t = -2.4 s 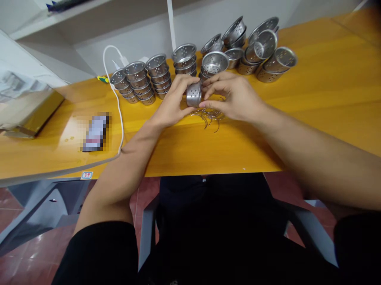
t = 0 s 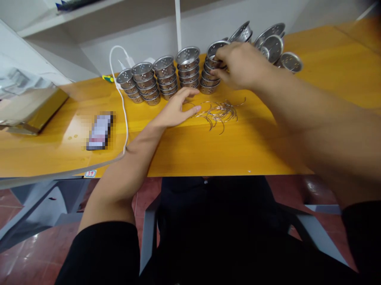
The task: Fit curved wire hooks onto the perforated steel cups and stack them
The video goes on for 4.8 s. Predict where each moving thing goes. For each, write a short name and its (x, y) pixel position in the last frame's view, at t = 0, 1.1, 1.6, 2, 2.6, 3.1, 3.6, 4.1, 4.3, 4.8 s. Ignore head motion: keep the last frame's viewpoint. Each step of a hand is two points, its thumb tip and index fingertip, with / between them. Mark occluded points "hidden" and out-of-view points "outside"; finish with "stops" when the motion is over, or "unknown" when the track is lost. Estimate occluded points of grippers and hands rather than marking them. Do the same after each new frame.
perforated steel cup: hidden (230, 49) (242, 65) (242, 53) (194, 95) (201, 98) (193, 94) (186, 92) (192, 93) (188, 89)
perforated steel cup: hidden hidden (239, 76) (249, 73) stops
left hand: (200, 109)/(199, 94) (196, 114)/(194, 100) (195, 112)/(195, 99) (202, 109)/(199, 85) (201, 113)/(200, 81) (203, 107)/(209, 84) (201, 110)/(193, 80) (189, 88)/(187, 90) (192, 88)/(194, 91) (190, 94)/(185, 82)
right hand: (209, 74)/(217, 71) (224, 67)/(225, 56) (241, 83)/(249, 75) (231, 76)/(245, 71) (192, 114)/(193, 106) (200, 102)/(206, 101) (199, 107)/(208, 105) (205, 104)/(204, 108) (206, 105)/(200, 105) (203, 118)/(197, 122)

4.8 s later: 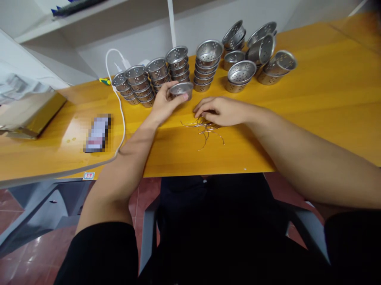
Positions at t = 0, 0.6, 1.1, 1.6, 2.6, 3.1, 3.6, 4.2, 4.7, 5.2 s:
perforated steel cup: (182, 90) (187, 98) (192, 107) stops
perforated steel cup: (242, 72) (242, 69) (232, 44) (188, 88) (176, 83) (186, 87) (194, 87) (193, 93) hidden hidden
perforated steel cup: (236, 85) (233, 84) (219, 61) (179, 100) (168, 94) (175, 100) (177, 106) (174, 96) (184, 91) (188, 93)
left hand: (185, 95)/(180, 83) (194, 110)/(185, 86) (197, 102)/(191, 68) (195, 108)/(191, 79) (181, 93)/(177, 80) (190, 99)/(187, 82) (189, 101)/(185, 90) (187, 111)/(175, 76) (192, 109)/(186, 74) (191, 107)/(192, 80)
right hand: (199, 118)/(194, 122) (230, 88)/(234, 86) (222, 76)/(220, 75) (190, 116)/(191, 108) (208, 111)/(213, 105) (189, 106)/(188, 102) (193, 101)/(192, 103) (191, 108)/(188, 105) (186, 114)/(180, 105) (189, 108)/(196, 101)

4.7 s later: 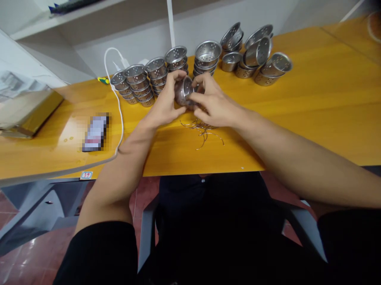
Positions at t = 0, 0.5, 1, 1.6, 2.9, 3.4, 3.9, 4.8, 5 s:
perforated steel cup: (183, 91) (188, 92) (187, 89) (183, 82) (189, 90) (189, 90) (189, 90) (191, 94) (191, 94)
perforated steel cup: (258, 51) (258, 51) (258, 51) (258, 51) (258, 51) hidden hidden (204, 70) (192, 83)
left hand: (191, 109)/(185, 74) (191, 107)/(191, 80) (191, 102)/(192, 76) (185, 93)/(177, 67) (190, 103)/(186, 82) (186, 104)/(181, 76) (187, 107)/(183, 79) (194, 103)/(188, 60) (190, 102)/(193, 63)
right hand: (185, 114)/(179, 104) (189, 107)/(195, 101) (189, 99)/(195, 97) (204, 111)/(210, 99) (192, 97)/(187, 94) (234, 55)/(232, 59) unknown

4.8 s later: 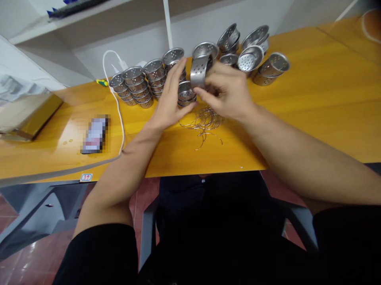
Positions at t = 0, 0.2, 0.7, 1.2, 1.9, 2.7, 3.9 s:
perforated steel cup: (201, 71) (189, 84) (189, 86) (187, 86) (184, 81) (186, 83) hidden
left hand: (192, 104)/(185, 61) (189, 102)/(190, 65) (188, 99)/(194, 68) (188, 101)/(190, 68) (181, 96)/(172, 66) (186, 98)/(180, 71) unknown
right hand: (192, 90)/(204, 94) (184, 103)/(194, 104) (196, 100)/(196, 95) (195, 100)/(188, 93) (199, 105)/(204, 94) (189, 106)/(182, 93) (236, 79)/(237, 74)

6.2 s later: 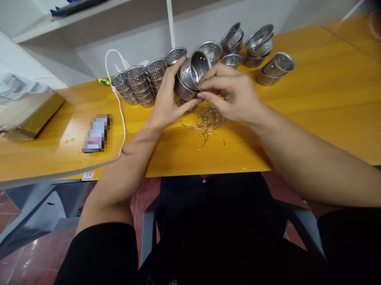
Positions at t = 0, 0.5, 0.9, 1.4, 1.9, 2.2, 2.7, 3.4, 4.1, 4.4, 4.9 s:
perforated steel cup: (195, 69) (191, 76) (192, 82) (192, 90) (192, 90) (189, 88) (185, 85) (175, 72) (202, 56) (189, 64) (187, 76)
perforated steel cup: (185, 87) (184, 94) (179, 97) (179, 100) (177, 99) (175, 98) (171, 95) (163, 89) (167, 85) (159, 80) (162, 83)
left hand: (197, 106)/(185, 60) (196, 108)/(187, 60) (192, 112)/(187, 69) (191, 117)/(191, 77) (191, 114)/(193, 78) (189, 114)/(190, 76) (183, 112)/(183, 73) (178, 99)/(169, 61) (181, 103)/(159, 54) (174, 95)/(151, 56) (176, 92)/(158, 59)
right hand: (191, 101)/(190, 93) (191, 107)/(190, 101) (201, 104)/(198, 101) (199, 108)/(198, 106) (199, 105)/(193, 104) (199, 103)/(193, 105) (199, 106)/(194, 98) (213, 89)/(210, 78) (194, 83)/(187, 75) (181, 86)/(179, 85) (180, 93)/(181, 91)

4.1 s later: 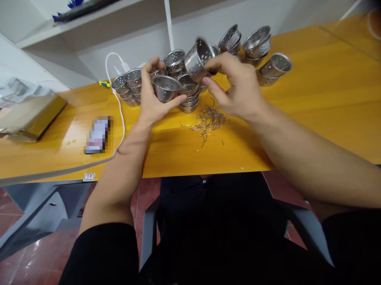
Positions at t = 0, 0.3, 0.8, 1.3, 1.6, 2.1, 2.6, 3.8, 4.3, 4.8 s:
perforated steel cup: (189, 108) (189, 108) (189, 108) (192, 100) (191, 95) hidden hidden hidden (192, 95) (192, 95)
perforated steel cup: (189, 104) (189, 104) (189, 104) (192, 95) (191, 91) hidden hidden hidden (192, 90) (192, 90)
perforated steel cup: (190, 98) (190, 98) (190, 98) (192, 89) (190, 86) hidden hidden hidden (191, 85) (191, 85)
perforated steel cup: (189, 87) (189, 87) (189, 87) (188, 84) (189, 82) (190, 79) stops
perforated steel cup: (199, 59) (187, 67) (184, 78) (187, 70) (186, 65) (185, 68) stops
perforated steel cup: (166, 88) (158, 82) (163, 85) (173, 93) (175, 91) (181, 98) (182, 98) (187, 93) (188, 49) (188, 56)
left hand: (180, 105)/(158, 57) (173, 96)/(150, 59) (176, 93)/(157, 61) (183, 107)/(171, 73) (181, 107)/(173, 79) (187, 117)/(186, 86) (190, 117)/(187, 87) (184, 110)/(185, 85) (186, 109)/(185, 92) (190, 110)/(187, 94)
right hand: (192, 86)/(185, 78) (180, 88)/(178, 87) (179, 95)/(180, 93) (188, 85)/(185, 81) (188, 81)/(184, 76) (190, 109)/(180, 111) (184, 109)/(183, 106) (187, 107)/(181, 107) (187, 65)/(189, 71) (182, 78)/(186, 74)

